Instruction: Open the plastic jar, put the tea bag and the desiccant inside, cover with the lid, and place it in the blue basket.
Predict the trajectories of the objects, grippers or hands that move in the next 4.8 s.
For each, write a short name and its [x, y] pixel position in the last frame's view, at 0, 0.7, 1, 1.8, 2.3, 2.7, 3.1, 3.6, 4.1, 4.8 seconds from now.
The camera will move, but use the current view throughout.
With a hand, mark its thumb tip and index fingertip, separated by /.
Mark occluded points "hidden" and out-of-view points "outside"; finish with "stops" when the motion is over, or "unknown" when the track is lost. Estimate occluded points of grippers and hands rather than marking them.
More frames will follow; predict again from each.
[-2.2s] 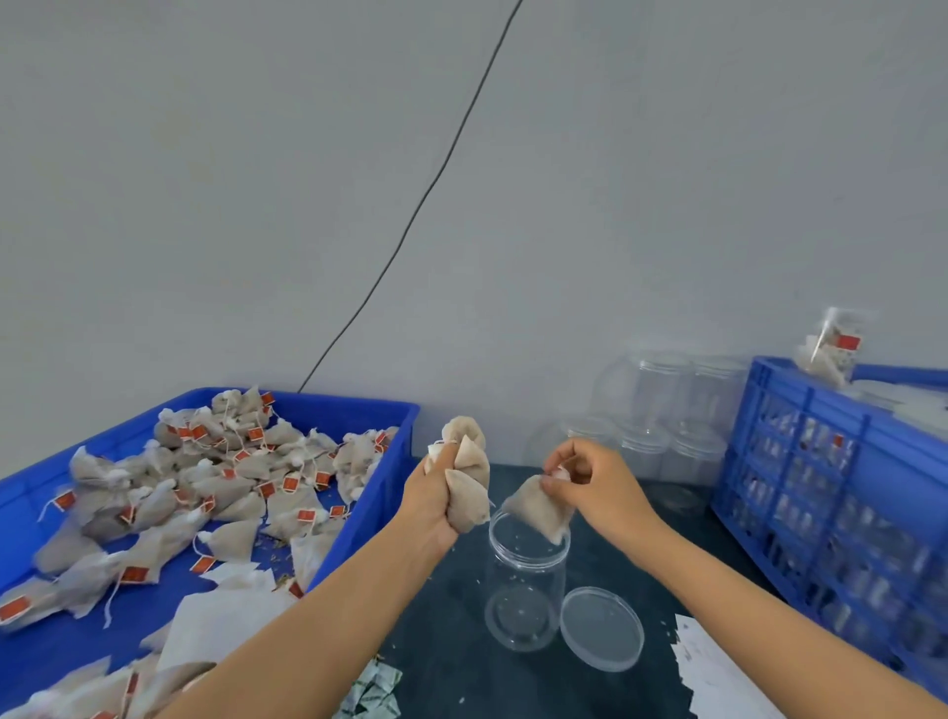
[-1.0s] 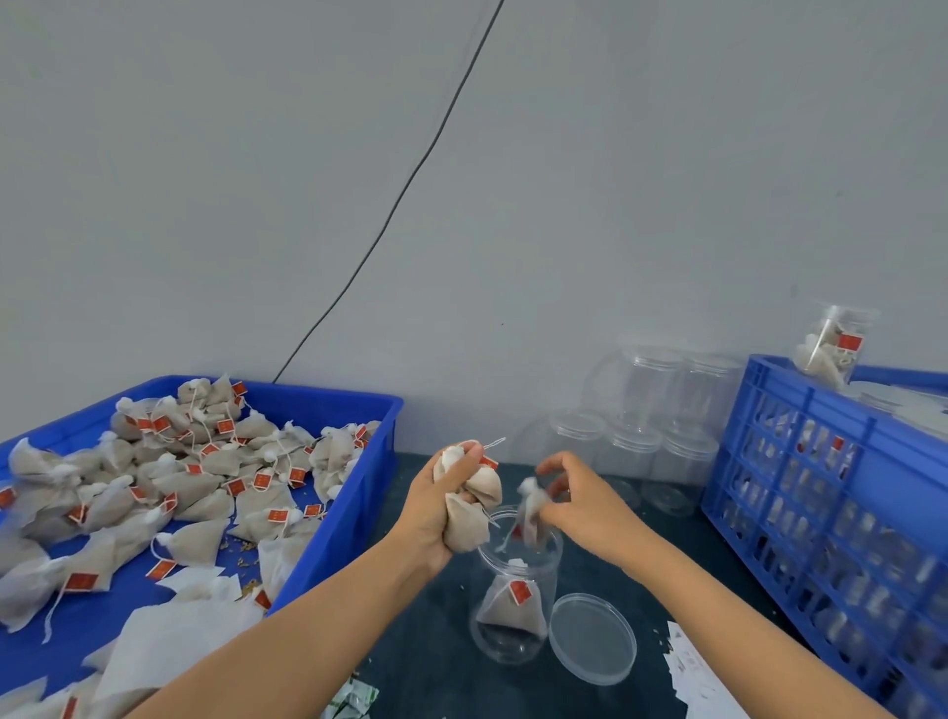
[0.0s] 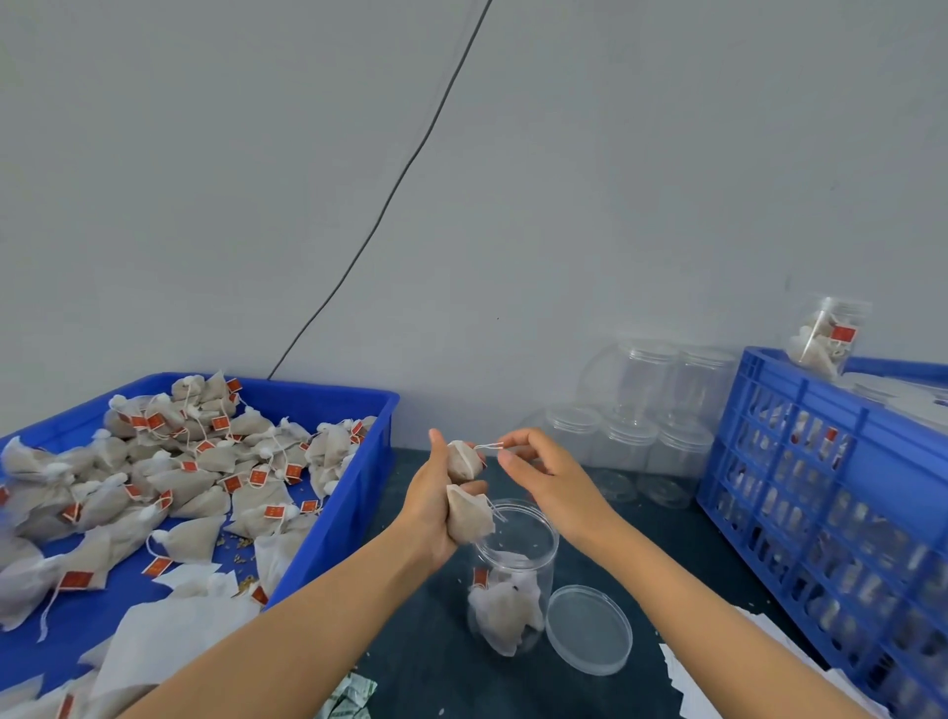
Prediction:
bunch of tea bags: [467, 492] [458, 507] [465, 511] hidden hidden hidden hidden hidden hidden hidden
white tea bag with red tag: [464, 461] [517, 480] hidden hidden hidden hidden hidden hidden hidden hidden
small green-white desiccant packet: hidden hidden hidden hidden hidden [354, 677] [460, 514] hidden hidden hidden
white printed paper slip: hidden hidden hidden hidden hidden hidden hidden hidden [696, 625] [521, 573]
left hand: [438, 427]/[487, 458] [411, 428]/[462, 435] [420, 440]/[470, 450] [457, 497]/[463, 498] [378, 665]/[373, 643] [346, 707]/[355, 654] [481, 496]/[452, 505] [530, 522]/[499, 474] [540, 589]/[493, 503] [555, 600]/[514, 510]
right hand: [497, 449]/[494, 445] [507, 478]/[517, 464] [454, 519]/[459, 490] [541, 508]/[530, 492] [574, 556]/[549, 545] [585, 579]/[561, 556] [658, 576]/[633, 559] [716, 626]/[698, 610] [687, 620]/[717, 637] [534, 537]/[513, 548]

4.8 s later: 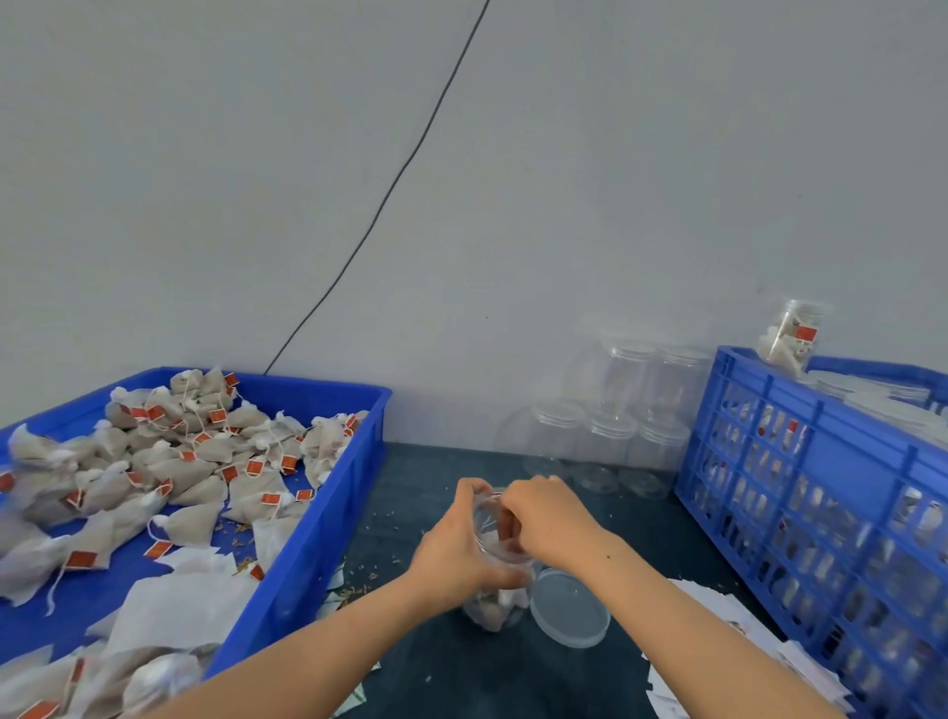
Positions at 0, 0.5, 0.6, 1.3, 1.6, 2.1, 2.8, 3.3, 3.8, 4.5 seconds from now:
clear plastic jar: [496, 563] [498, 559] [498, 558] [496, 557] [506, 546] [514, 519] [493, 509] [498, 512] [502, 514] [501, 504]
clear round lid: [569, 609] [569, 609] [565, 604] [553, 513] [526, 489] [558, 473] [536, 466] [545, 500] [555, 479] [551, 477]
white printed paper slip: [504, 551] [506, 573] [506, 571] [500, 559] [517, 538] [527, 522] [511, 519] [518, 520] [524, 520] [514, 514]
left hand: [534, 574]/[498, 494] [523, 572]/[488, 491] [526, 568]/[487, 491] [520, 583]/[481, 511] [543, 568]/[512, 490] [509, 504]/[486, 478] [462, 482]/[496, 520] unknown
right hand: [516, 519]/[497, 529] [547, 583]/[575, 528] [544, 642]/[567, 546] [529, 545]/[546, 441] [506, 496]/[516, 454] [527, 468]/[544, 437] [523, 465]/[522, 428] [535, 517]/[507, 464] [535, 460]/[527, 447] [521, 474]/[529, 427]

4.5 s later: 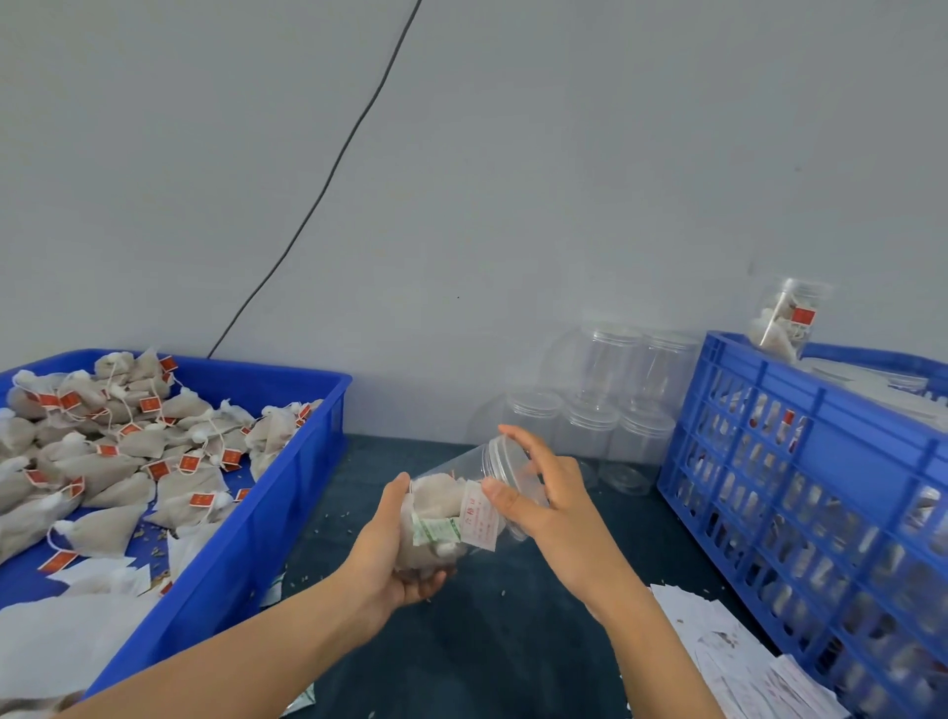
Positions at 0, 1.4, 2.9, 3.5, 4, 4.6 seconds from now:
clear plastic jar: [464, 507] [474, 490] [464, 512] [472, 512] [466, 515] [509, 467]
clear round lid: [520, 477] [539, 471] [524, 490] [524, 472] [521, 455] [572, 401]
small green-white desiccant packet: [436, 529] [462, 525] [460, 527] [466, 524] hidden hidden
white printed paper slip: [480, 517] [505, 502] [504, 524] [514, 525] [508, 511] [530, 481]
left hand: [411, 476]/[453, 522] [423, 457]/[456, 478] [422, 483]/[455, 532] [421, 488]/[466, 541] [435, 497]/[480, 562] [456, 458]/[509, 486]
right hand: [485, 473]/[496, 418] [511, 442]/[506, 416] [515, 453]/[517, 442] [512, 458]/[535, 465] [496, 449]/[546, 426] [535, 410]/[601, 375]

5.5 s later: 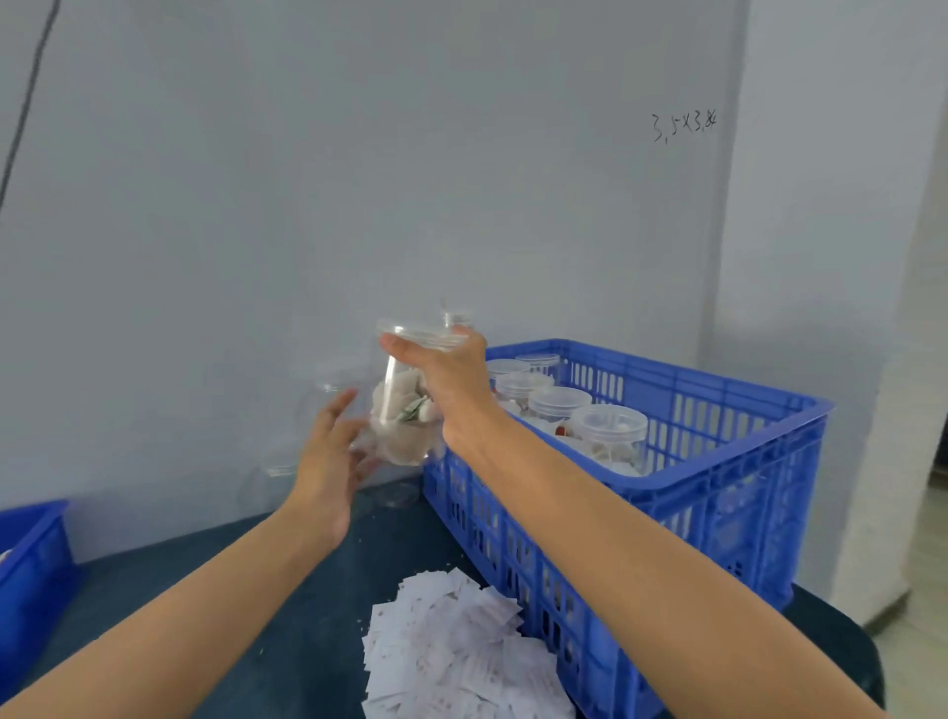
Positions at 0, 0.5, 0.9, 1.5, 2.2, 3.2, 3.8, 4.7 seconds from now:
clear plastic jar: [413, 399] [618, 355] [685, 388] [666, 430] [667, 444] [451, 427] stops
clear round lid: [422, 335] [595, 297] [661, 334] [661, 407] [667, 427] [648, 439] stops
small green-white desiccant packet: [415, 406] [613, 370] [680, 409] hidden hidden hidden hidden hidden
clear plastic jar: [292, 488] [292, 488] [292, 488] [292, 488] [292, 488] [292, 488] [289, 489] [233, 531]
clear round lid: [288, 461] [288, 461] [288, 461] [288, 461] [288, 461] [288, 461] [287, 460] [249, 499]
left hand: [362, 419]/[367, 392] [557, 372]/[558, 310] [616, 405]/[615, 325] [602, 422]/[633, 404] [591, 428]/[632, 431] [267, 465]/[279, 437] [290, 514]/[262, 483] [267, 551]/[208, 507]
right hand: [376, 339]/[427, 335] [561, 313]/[606, 282] [632, 351]/[663, 318] [646, 448]/[660, 420] [622, 414]/[686, 430] [354, 451]/[349, 445] [304, 482]/[298, 470] [218, 527]/[259, 497]

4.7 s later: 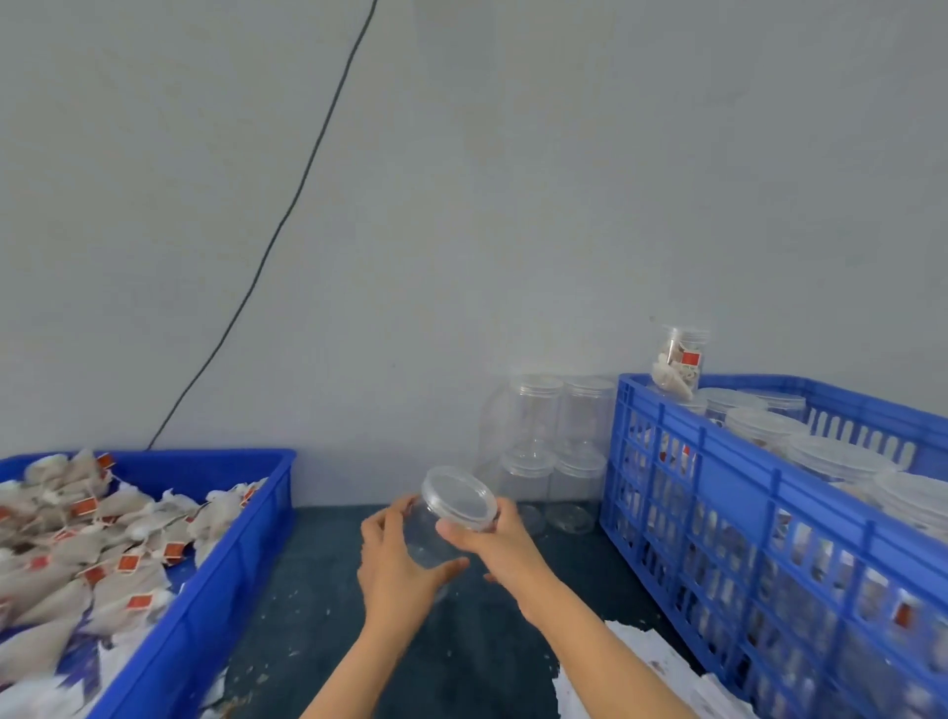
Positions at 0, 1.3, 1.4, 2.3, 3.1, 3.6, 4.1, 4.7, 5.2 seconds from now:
clear plastic jar: [441, 526] [459, 652] [458, 652] [445, 639] [455, 648] [466, 658] [463, 656] [461, 651] [415, 625]
clear round lid: [459, 497] [496, 629] [495, 629] [472, 612] [502, 627] [515, 645] [512, 641] [509, 636] [500, 654]
left hand: [469, 556]/[419, 494] [448, 712]/[454, 598] [449, 714]/[453, 599] outside/[408, 618] outside/[432, 619] outside/[444, 622] outside/[442, 621] outside/[435, 618] [432, 703]/[372, 585]
right hand: [437, 521]/[468, 498] [484, 603]/[472, 590] [482, 607]/[470, 589] [487, 610]/[504, 543] [503, 607]/[508, 567] [514, 603]/[508, 570] [514, 602]/[518, 563] [479, 638]/[497, 567] [473, 668]/[522, 606]

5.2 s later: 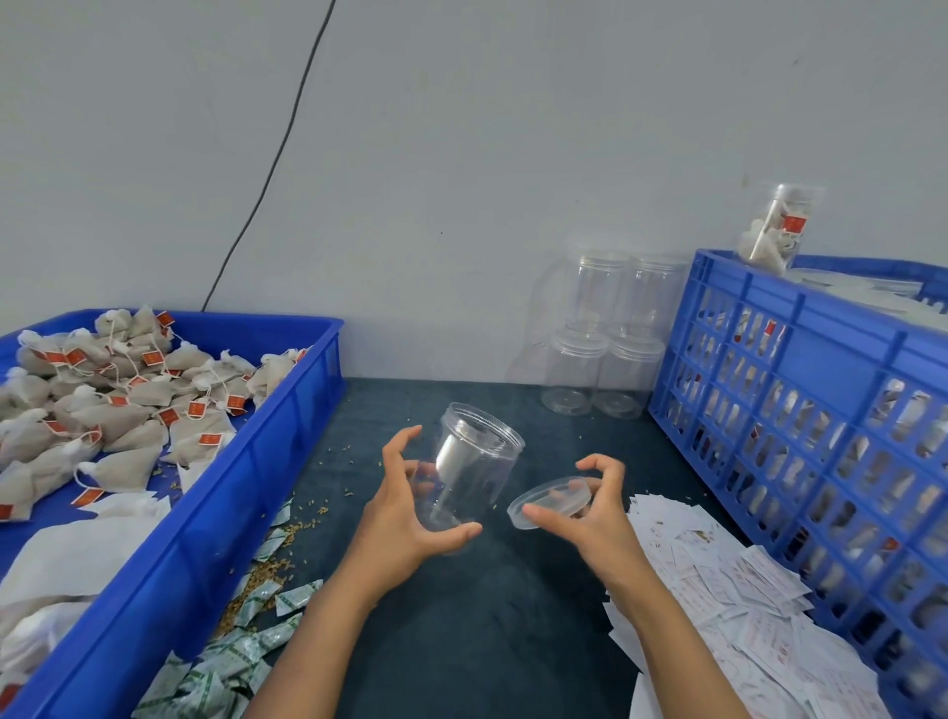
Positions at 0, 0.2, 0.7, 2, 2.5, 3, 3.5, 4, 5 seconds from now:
clear plastic jar: [467, 471] [449, 483] [445, 483] [444, 449] stops
clear round lid: [550, 503] [533, 518] [529, 514] hidden hidden hidden hidden [520, 506] [520, 506]
bunch of tea bags: hidden hidden hidden [142, 395] [156, 394] [136, 377] [90, 331] [114, 293] [313, 299]
left hand: [483, 534]/[426, 430] [474, 546]/[425, 437] [472, 549]/[434, 468] [137, 429]/[147, 402] [194, 416]/[159, 380] [125, 380]/[116, 366] [84, 305]/[88, 314] [125, 254]/[129, 260] [308, 284]/[317, 288]
right hand: [522, 512]/[573, 464] [504, 546]/[550, 481] [507, 539]/[548, 497] [241, 373]/[213, 364] [220, 387]/[213, 378] [202, 409]/[209, 382] [106, 371]/[124, 342] [74, 337]/[143, 318] [340, 313]/[323, 275]

